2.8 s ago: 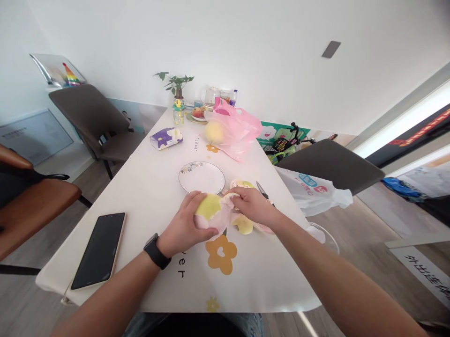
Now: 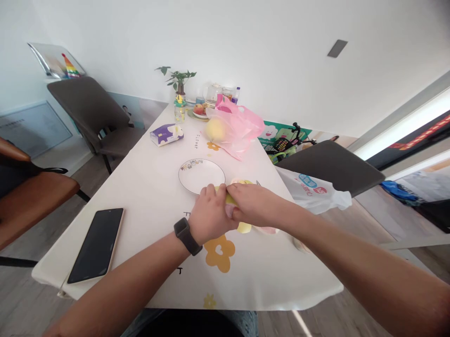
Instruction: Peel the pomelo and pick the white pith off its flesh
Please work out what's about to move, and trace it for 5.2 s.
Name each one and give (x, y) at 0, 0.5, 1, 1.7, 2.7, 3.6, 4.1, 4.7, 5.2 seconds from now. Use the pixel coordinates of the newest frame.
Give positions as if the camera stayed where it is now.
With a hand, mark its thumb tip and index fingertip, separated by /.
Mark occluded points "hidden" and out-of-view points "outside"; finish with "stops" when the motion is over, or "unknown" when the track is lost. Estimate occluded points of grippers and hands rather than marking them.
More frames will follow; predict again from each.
pomelo: (223, 205) (222, 204) (227, 205) (219, 209) (222, 214) (220, 215) (220, 215) (224, 209) (223, 214)
small piece of pomelo rind: hidden hidden (236, 188) (264, 190) hidden hidden hidden hidden hidden
large piece of pomelo rind: hidden hidden hidden hidden hidden (227, 199) (223, 198) (242, 183) (249, 190)
left hand: (231, 215)/(228, 193) (233, 216)/(226, 192) (234, 218)/(227, 190) (224, 222)/(214, 190) (225, 233)/(221, 199) (220, 232)/(218, 197) (220, 232)/(220, 195) (217, 228)/(222, 200) (220, 231)/(217, 204)
right hand: (235, 209)/(233, 203) (235, 200)/(232, 200) (241, 189)/(231, 193) (262, 181)/(254, 186) (234, 213)/(231, 208) (232, 207)/(221, 198) (230, 200)/(222, 202) (240, 181)/(240, 184) (255, 191)/(252, 180)

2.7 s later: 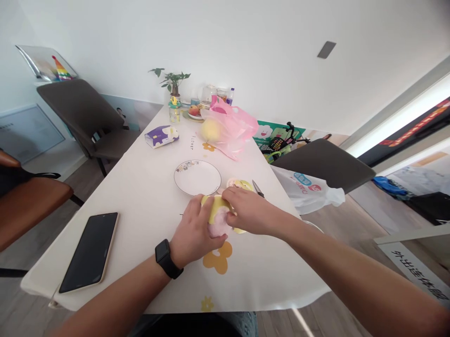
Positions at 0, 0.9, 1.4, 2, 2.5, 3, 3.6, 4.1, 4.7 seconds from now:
pomelo: (217, 215) (216, 216) (216, 216) (219, 210) (218, 215) (221, 222) (218, 225) (211, 221) (212, 214)
large piece of pomelo rind: hidden (222, 200) (219, 199) (237, 183) (245, 190) hidden hidden hidden hidden
left hand: (221, 234)/(216, 200) (216, 234)/(213, 198) (216, 233)/(215, 196) (213, 229)/(217, 201) (216, 232)/(212, 205) (217, 240)/(223, 215) (214, 243)/(218, 220) (209, 240)/(206, 212) (216, 233)/(199, 194)
right hand: (230, 214)/(227, 209) (227, 208)/(216, 199) (225, 201)/(218, 202) (235, 182)/(235, 185) (250, 190)/(247, 180) (237, 217)/(231, 212) (230, 211)/(227, 210) (250, 188)/(245, 183) (224, 228)/(224, 203)

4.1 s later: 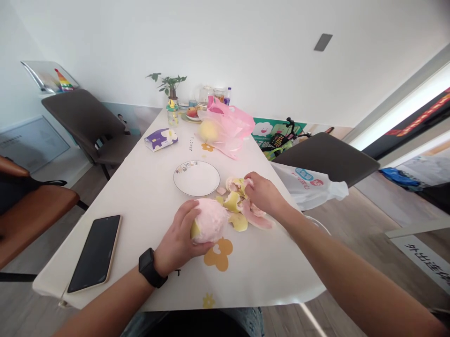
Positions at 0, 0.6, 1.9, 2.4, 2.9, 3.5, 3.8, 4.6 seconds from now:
pomelo: (209, 220) (211, 213) (227, 219) (228, 219) (205, 216) (202, 216) (200, 216) (209, 217)
pale pink scrap of pomelo rind: hidden hidden (229, 197) (233, 198) (258, 191) hidden hidden hidden
left hand: (208, 239)/(203, 212) (214, 232)/(198, 195) (237, 240)/(230, 200) (234, 238)/(228, 201) (205, 233)/(200, 201) (199, 234)/(195, 199) (198, 235)/(193, 201) (206, 236)/(202, 200)
right hand: (247, 187)/(243, 182) (222, 226)/(222, 202) (238, 214)/(234, 211) (238, 206)/(229, 204) (261, 188)/(254, 180) (232, 201)/(236, 182) (204, 230)/(210, 202) (213, 228)/(225, 205)

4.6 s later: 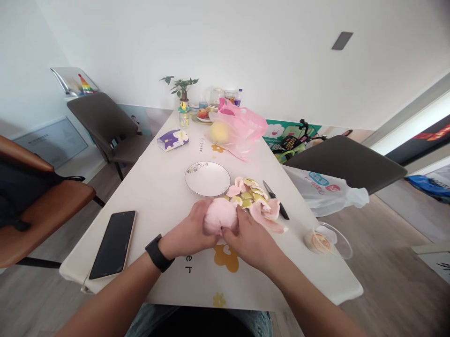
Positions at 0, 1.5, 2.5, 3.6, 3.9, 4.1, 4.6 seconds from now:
left hand: (218, 235)/(214, 199) (226, 226)/(218, 197) (218, 219)/(212, 195) (217, 218)/(212, 193) (223, 225)/(216, 194) stops
right hand: (225, 228)/(236, 206) (240, 214)/(238, 213) (255, 197)/(252, 200) (227, 214)/(229, 210) (234, 212)/(229, 209) (235, 213)/(229, 210) (237, 212)/(228, 205)

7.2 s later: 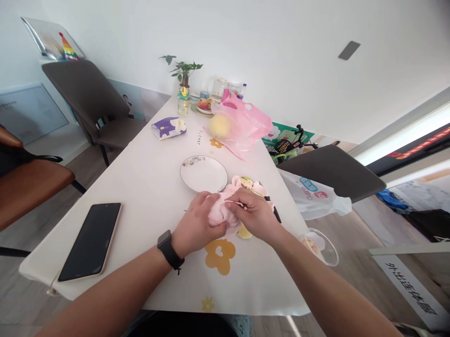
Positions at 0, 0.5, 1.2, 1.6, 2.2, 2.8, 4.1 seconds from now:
pomelo: (222, 213) (224, 219) (222, 218) (224, 220) (226, 222) (224, 221) (221, 223)
left hand: (222, 223)/(221, 197) (220, 231)/(224, 202) (219, 230)/(224, 203) (219, 234)/(226, 205) (219, 235)/(228, 207) (218, 234)/(227, 206) (204, 235)/(223, 202)
right hand: (227, 201)/(228, 207) (248, 186)/(248, 193) (233, 217)/(234, 208) (242, 221)/(239, 212) (243, 216)/(239, 215) (240, 212)/(240, 217) (240, 208)/(237, 199)

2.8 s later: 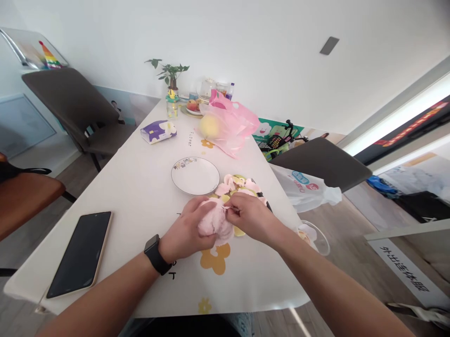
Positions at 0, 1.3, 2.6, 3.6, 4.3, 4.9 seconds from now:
pomelo: (215, 221) (212, 223) (213, 230) (213, 230) (218, 233) (218, 234)
left hand: (210, 234)/(217, 206) (196, 236)/(213, 202) (195, 243)/(219, 213) (198, 241)/(219, 209) (204, 242)/(227, 212) (203, 242)/(225, 212)
right hand: (230, 210)/(231, 216) (230, 206)/(227, 198) (229, 213)/(225, 216) (220, 227)/(224, 222) (231, 219)/(235, 222) (228, 214)/(235, 220)

